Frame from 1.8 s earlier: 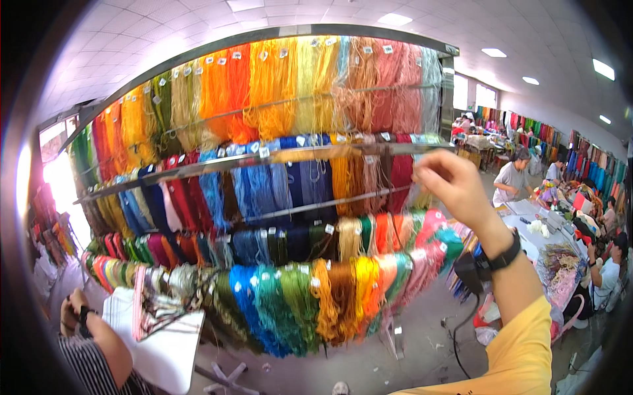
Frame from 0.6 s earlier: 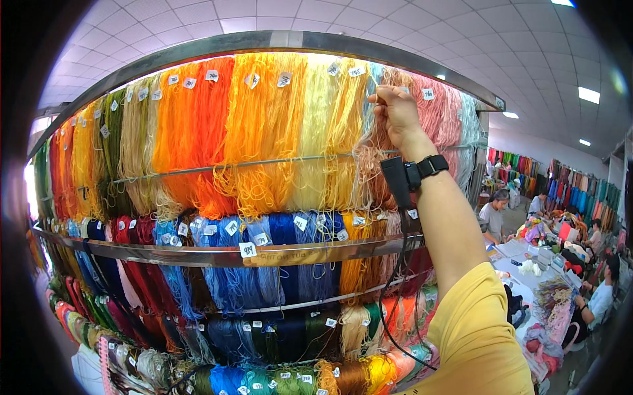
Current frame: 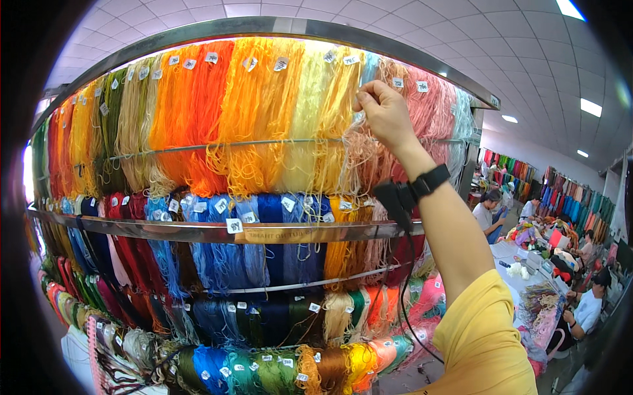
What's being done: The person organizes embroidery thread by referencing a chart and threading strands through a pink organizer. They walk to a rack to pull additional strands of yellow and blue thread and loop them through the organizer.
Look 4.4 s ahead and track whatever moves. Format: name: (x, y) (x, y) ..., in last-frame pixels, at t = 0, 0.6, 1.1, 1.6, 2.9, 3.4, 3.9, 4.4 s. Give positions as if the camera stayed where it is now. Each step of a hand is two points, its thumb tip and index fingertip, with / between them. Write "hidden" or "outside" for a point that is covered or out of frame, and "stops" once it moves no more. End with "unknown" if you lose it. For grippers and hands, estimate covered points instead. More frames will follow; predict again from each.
yellow thread strands: (354, 111) (460, 252) (509, 294) (455, 260) (361, 212) (318, 214) (275, 214) (219, 218)
left hand: (267, 375)/(272, 379) outside (452, 351)/(453, 358) (430, 312)/(433, 316) (356, 202)/(356, 206) (312, 210)/(313, 213) (266, 221)/(269, 222) (208, 219)/(207, 218)
right hand: (361, 94)/(358, 97) (507, 304)/(507, 304) (503, 287)/(505, 288) (453, 245)/(454, 247) (360, 202)/(354, 203) (315, 206)/(313, 207) (266, 202)/(269, 203) (201, 208)/(201, 210)

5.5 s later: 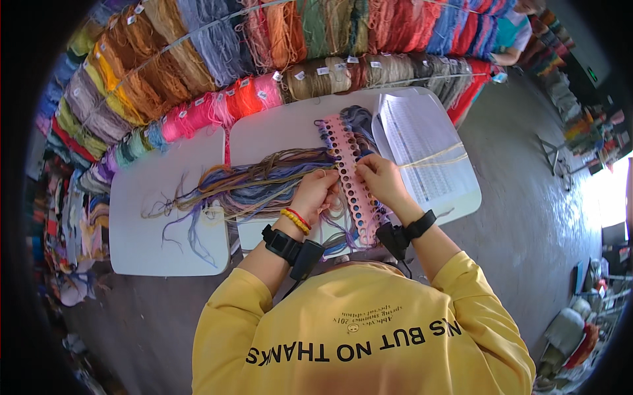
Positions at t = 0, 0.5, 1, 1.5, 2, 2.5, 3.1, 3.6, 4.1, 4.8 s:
yellow thread strands: (415, 162) (405, 163) (401, 161) (404, 163) (399, 166) (401, 166) (397, 168) (404, 165) (352, 179) (352, 167)
left hand: (337, 174)/(339, 176) (339, 177)/(341, 173) (341, 175)/(343, 176) (341, 175)/(342, 175) (321, 179)/(323, 179) (317, 177)/(326, 179) (317, 182)/(326, 181) (320, 182)/(326, 182) (339, 192)/(346, 184) (344, 205)/(347, 201)
right hand: (361, 167)/(359, 167) (351, 169)/(354, 167) (350, 175)/(355, 171) (347, 174)/(350, 172) (348, 179)/(349, 174) (353, 176)/(354, 174) (359, 169)/(360, 168) (369, 162)/(367, 164) (363, 168)/(359, 172) (365, 156)/(360, 160)

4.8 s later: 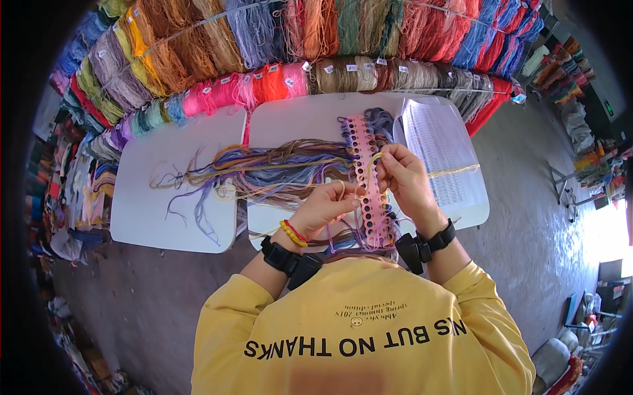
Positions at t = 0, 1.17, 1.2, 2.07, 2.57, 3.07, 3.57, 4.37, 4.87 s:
yellow thread strands: (372, 163) (379, 174) (379, 174) (238, 194) (265, 192) (284, 177) (289, 176) (309, 172) (152, 257)
pink thread organizer: (368, 180) (368, 180) (368, 180) (368, 180) (367, 182) (368, 180) (365, 180) (366, 177) (366, 167)
left hand: (359, 200)/(362, 197) (302, 170)/(332, 161) (305, 171)/(331, 161) (117, 192)/(120, 185) (356, 179)/(358, 178) (361, 174)/(363, 173) (345, 178)/(347, 178) (261, 161)/(258, 175) (59, 312)/(63, 310)
right hand: (386, 154)/(380, 157) (327, 190)/(332, 185) (327, 189)/(332, 185) (591, 168)/(590, 161) (375, 170)/(373, 171) (368, 170)/(372, 167) (369, 175)/(372, 172) (362, 191)/(370, 175) (362, 186)/(369, 173)

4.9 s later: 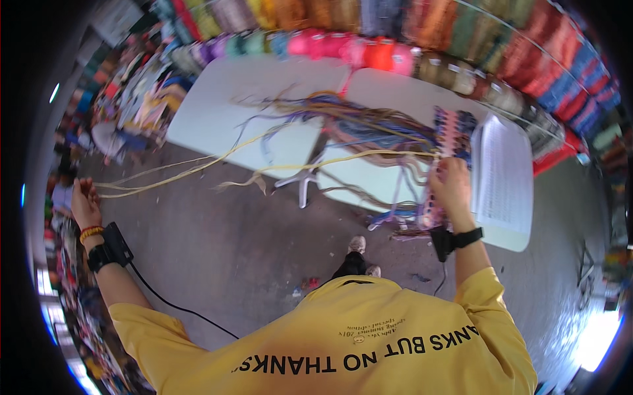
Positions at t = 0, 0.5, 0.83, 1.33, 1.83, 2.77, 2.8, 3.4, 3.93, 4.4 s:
yellow thread strands: (203, 166) (121, 211) (123, 223) (127, 182) (124, 118) (200, 21) (203, 19) outside outside outside
pink thread organizer: (444, 158) (415, 166) (415, 166) hidden hidden hidden hidden hidden hidden hidden
left hand: (76, 181)/(83, 180) (80, 217)/(89, 219) (99, 209)/(106, 214) (124, 172)/(128, 177) (117, 118)/(119, 121) (190, 13)/(192, 15) (193, 10)/(195, 12) outside outside outside
right hand: (435, 173)/(445, 165) (250, 168)/(251, 159) (151, 209)/(150, 202) (123, 178)/(120, 176) (130, 116)/(132, 119) (199, 46)/(202, 46) (200, 43)/(204, 43) outside outside outside

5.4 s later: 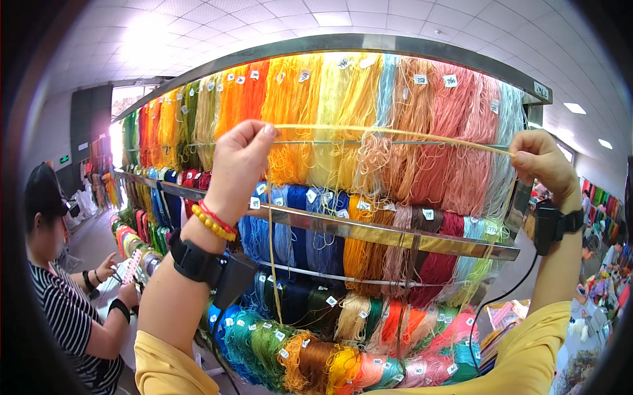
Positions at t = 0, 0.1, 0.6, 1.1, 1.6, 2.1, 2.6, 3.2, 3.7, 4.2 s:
yellow thread strands: (386, 131) (386, 111) (402, 24) (372, 77) (379, 89) (374, 89) (391, 105) (377, 116) (363, 137) (362, 156)
left hand: (273, 127)/(278, 137) (267, 102)/(273, 111) (308, 79)/(317, 84) (365, 74)/(368, 69) (376, 57)/(378, 59) (380, 52)/(379, 60) (401, 57)/(407, 62) (346, 141)/(356, 151) (342, 201)/(349, 213) (344, 236)/(351, 248)

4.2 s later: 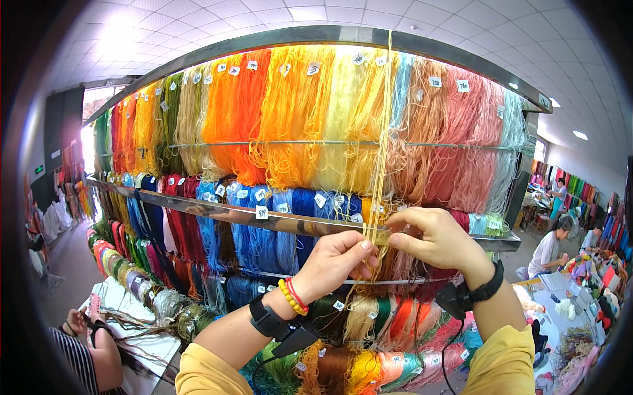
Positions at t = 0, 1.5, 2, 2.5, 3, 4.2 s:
yellow thread strands: (382, 158) (402, 104) (402, 104) (402, 104) (402, 104) hidden
pale cream thread strands: hidden (356, 98) (341, 98) (298, 134) (393, 366) (544, 267)
left hand: (369, 243)/(374, 255) (352, 324)/(354, 312) (313, 267)/(314, 257) (283, 163)/(281, 120) outside (545, 270)/(541, 274)
right hand: (392, 240)/(394, 226) (353, 74)/(351, 78) (335, 76)/(336, 78) (281, 201)/(284, 204) outside (544, 269)/(542, 270)

